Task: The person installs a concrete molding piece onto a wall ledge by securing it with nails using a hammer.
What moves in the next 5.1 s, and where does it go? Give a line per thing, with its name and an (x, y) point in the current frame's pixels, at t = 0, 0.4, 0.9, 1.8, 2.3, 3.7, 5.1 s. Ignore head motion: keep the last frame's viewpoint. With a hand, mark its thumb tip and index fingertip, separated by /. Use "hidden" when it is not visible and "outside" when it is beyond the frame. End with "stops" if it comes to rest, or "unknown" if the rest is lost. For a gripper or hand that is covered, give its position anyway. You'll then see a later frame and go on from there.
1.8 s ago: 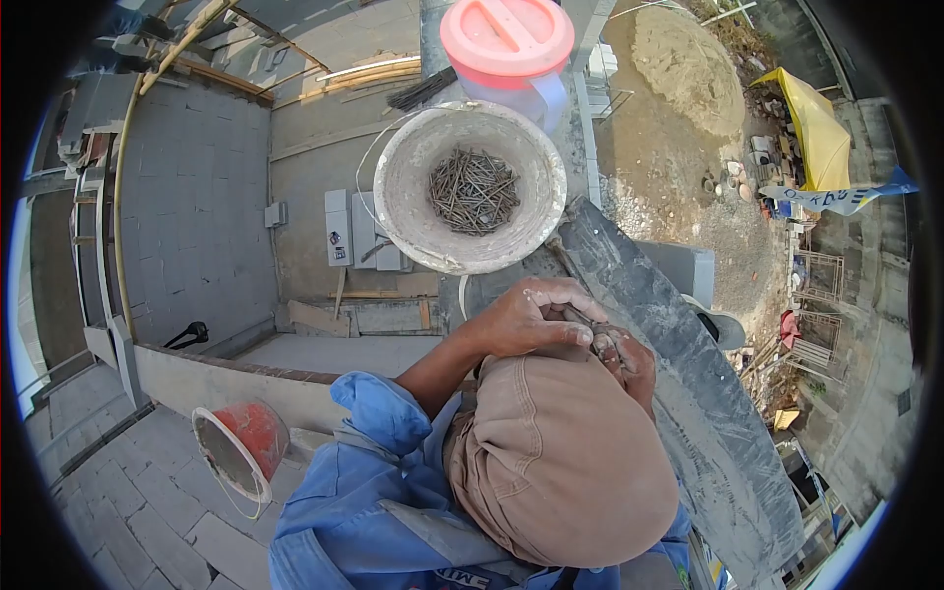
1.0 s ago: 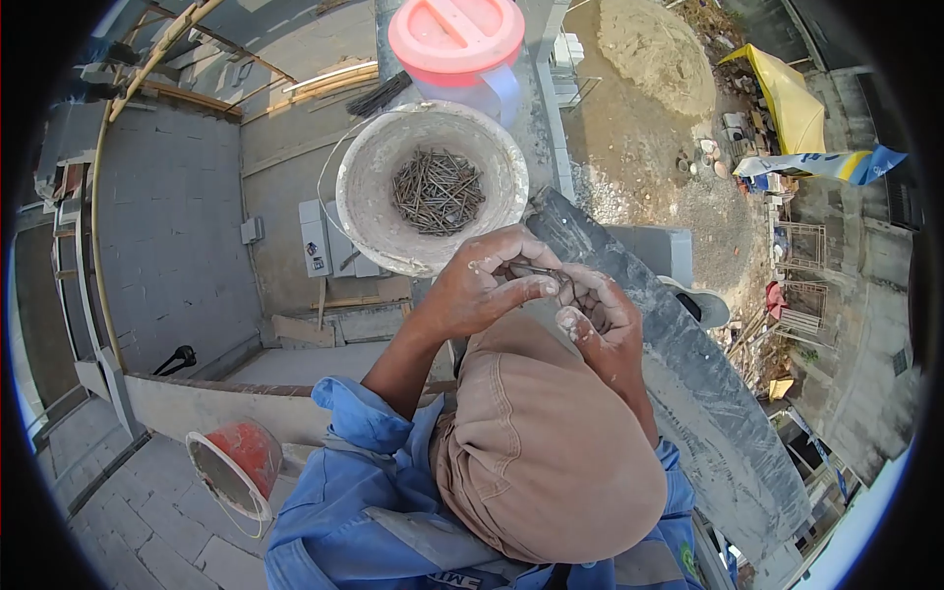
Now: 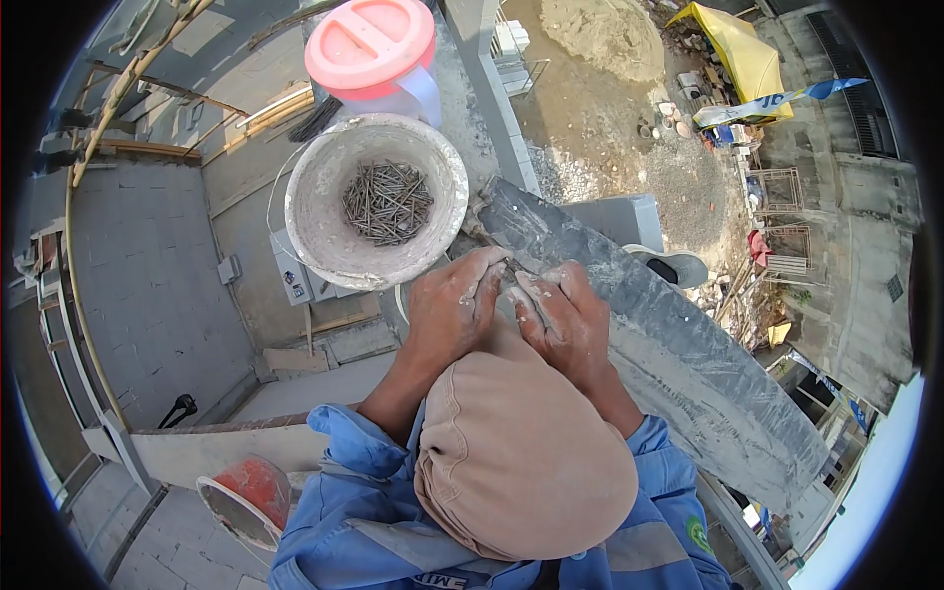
steel nail: (506, 267) (516, 279) (528, 292) (521, 303) hidden (371, 241) hidden
bent piece of tie wire: (519, 274) (551, 301) hidden hidden hidden (394, 263) hidden
left hand: (497, 269)/(500, 252) (496, 272)/(508, 266) (538, 300)/(522, 275) (531, 320)/(521, 302) (514, 321)/(512, 324) (359, 248)/(392, 249) (486, 322)/(491, 333)
right hand: (525, 299)/(524, 281) (537, 302)/(532, 289) (563, 296)/(558, 282) (586, 295)/(581, 285) (587, 304)/(587, 294) (621, 296)/(615, 290) (520, 330)/(559, 236)

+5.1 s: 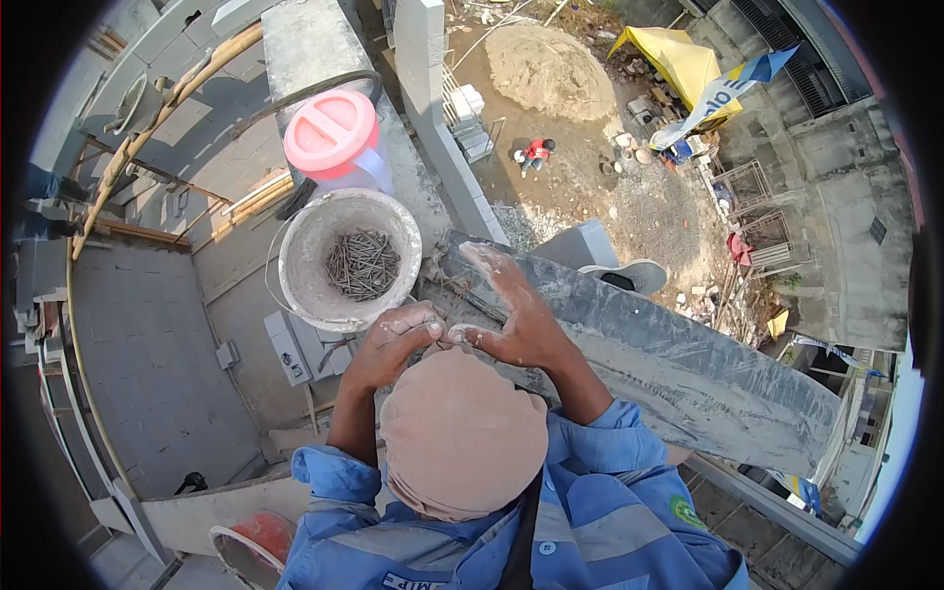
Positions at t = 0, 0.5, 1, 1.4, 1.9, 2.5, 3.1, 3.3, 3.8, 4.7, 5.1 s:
steel nail: hidden hidden (430, 313) (478, 307) (487, 318) (475, 314) (468, 309) (466, 310) hidden hidden hidden
bent piece of tie wire: hidden hidden (485, 317) (520, 305) (512, 301) (491, 314) (506, 313) (507, 312) (488, 308) hidden hidden
left hand: (433, 326)/(442, 339) (451, 331)/(460, 344) (448, 311)/(457, 311) (507, 307)/(518, 309) (507, 321)/(512, 333) (491, 328)/(491, 335) (490, 318)/(492, 314) (487, 310)/(491, 313) (479, 306)/(488, 312) (458, 305)/(468, 307) (461, 306)/(463, 309)
right hand: (461, 329)/(476, 251) (462, 308)/(473, 290) (522, 266)/(520, 251) (557, 237)/(545, 234) (508, 264)/(516, 252) (487, 356)/(502, 331) (505, 325)/(499, 302) (502, 314)/(498, 287) (483, 311)/(480, 292) (519, 368)/(511, 340) (828, 327)/(845, 302)

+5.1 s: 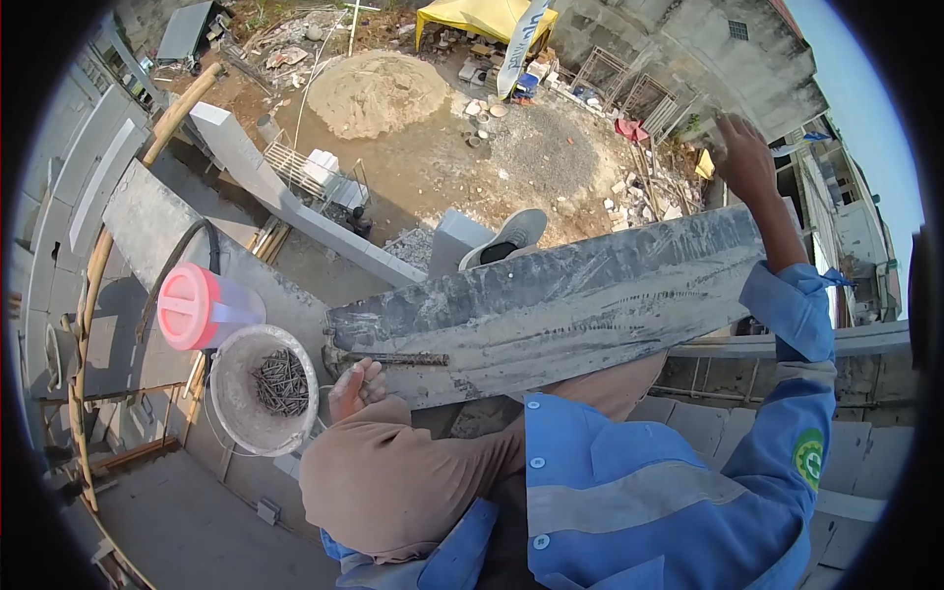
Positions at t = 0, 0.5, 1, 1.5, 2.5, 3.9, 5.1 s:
claw hammer: (383, 358) (372, 358) (388, 361) (639, 307) (681, 318) (675, 312) (704, 364)
steel nail: hidden hidden hidden hidden hidden (343, 352) (708, 213)
left hand: (359, 374)/(370, 371) (352, 376)/(362, 372) (317, 368)/(325, 352) (395, 243)/(398, 243) (277, 457)/(283, 445) (361, 360)/(359, 345) (711, 218)/(718, 201)
right hand: (718, 149)/(719, 111) (421, 358)/(414, 332) (413, 378)/(413, 366) (612, 354)/(624, 345) (667, 333)/(681, 331) (660, 348)/(677, 336) (687, 398)/(687, 400)

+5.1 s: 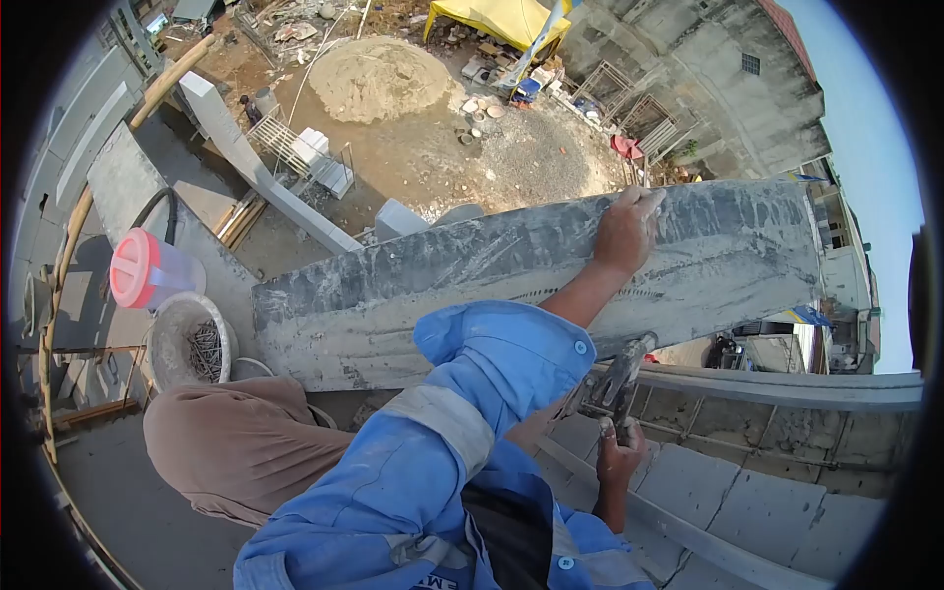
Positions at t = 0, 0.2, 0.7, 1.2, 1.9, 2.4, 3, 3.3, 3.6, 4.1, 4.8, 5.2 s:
claw hammer: (624, 386) (616, 386) (612, 383) (618, 382) (669, 365) (696, 333) (684, 280) (697, 255) (742, 233) (680, 235) (717, 229) (675, 234)
steel nail: (647, 208) (643, 202) (645, 191) (642, 190) (656, 192) (653, 200) (652, 201) (650, 199) (651, 200) (646, 202) stops
left hand: (652, 214)/(661, 194) (651, 205)/(655, 189) (656, 196)/(652, 183) (652, 193)/(650, 182) (658, 204)/(656, 192) (654, 206)/(657, 197) (650, 207)/(654, 195) (648, 207)/(651, 193) (648, 208)/(649, 193) (646, 211)/(646, 199) (643, 212)/(644, 202) (646, 218)/(643, 209)
right hand: (607, 422)/(608, 424) (602, 422)/(608, 423) (598, 423)/(604, 420) (604, 422)/(606, 421) (647, 404)/(641, 394) (671, 383)/(670, 368) (669, 339)/(673, 323) (688, 318)/(696, 299) (728, 302)/(740, 276) (682, 288)/(693, 273) (703, 302)/(717, 279) (684, 291)/(699, 273)

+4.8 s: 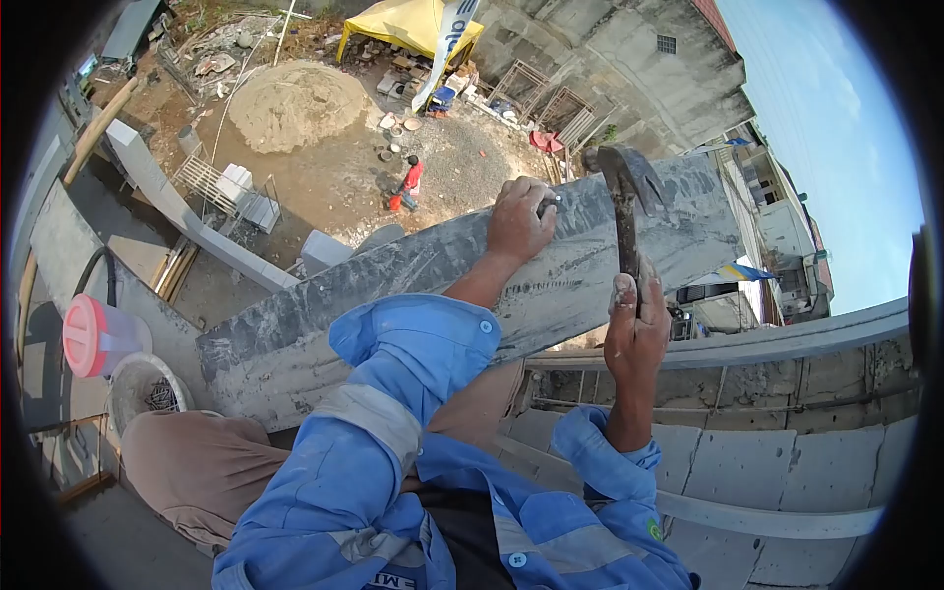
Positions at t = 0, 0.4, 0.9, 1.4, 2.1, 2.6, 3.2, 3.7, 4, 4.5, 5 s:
claw hammer: (624, 214) (584, 225) (585, 221) (605, 269) (590, 296) stops
right hand: (619, 285)/(631, 260) (601, 277)/(615, 257) (606, 279)/(611, 263) (597, 331)/(601, 314) (587, 343)/(593, 330) (583, 345)/(588, 329) (577, 344)/(584, 328) stops

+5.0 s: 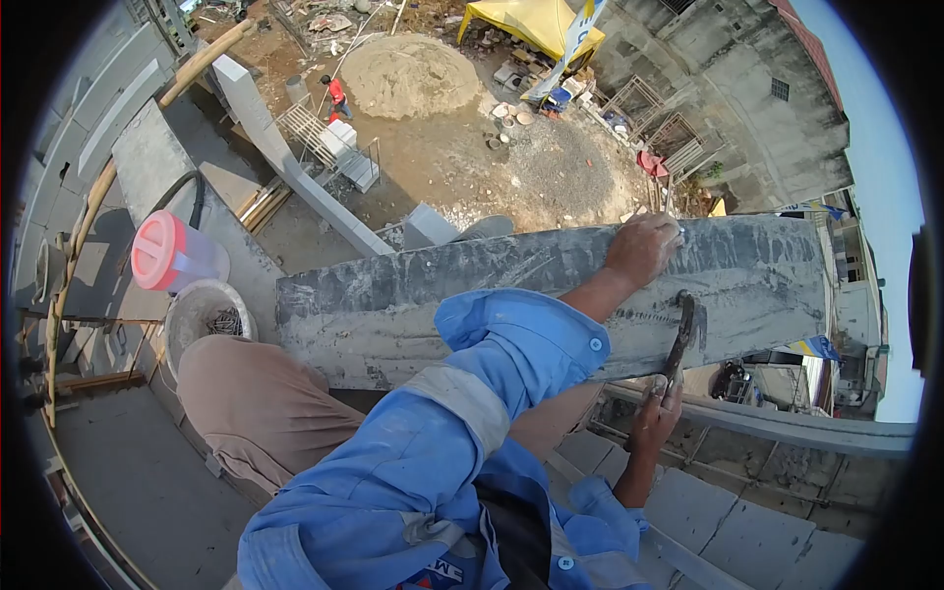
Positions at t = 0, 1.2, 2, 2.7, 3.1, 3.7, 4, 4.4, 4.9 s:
claw hammer: (683, 335) (677, 344) (657, 346) stops
right hand: (658, 381)/(665, 373) (663, 381)/(673, 364) (648, 387)/(665, 366) stops

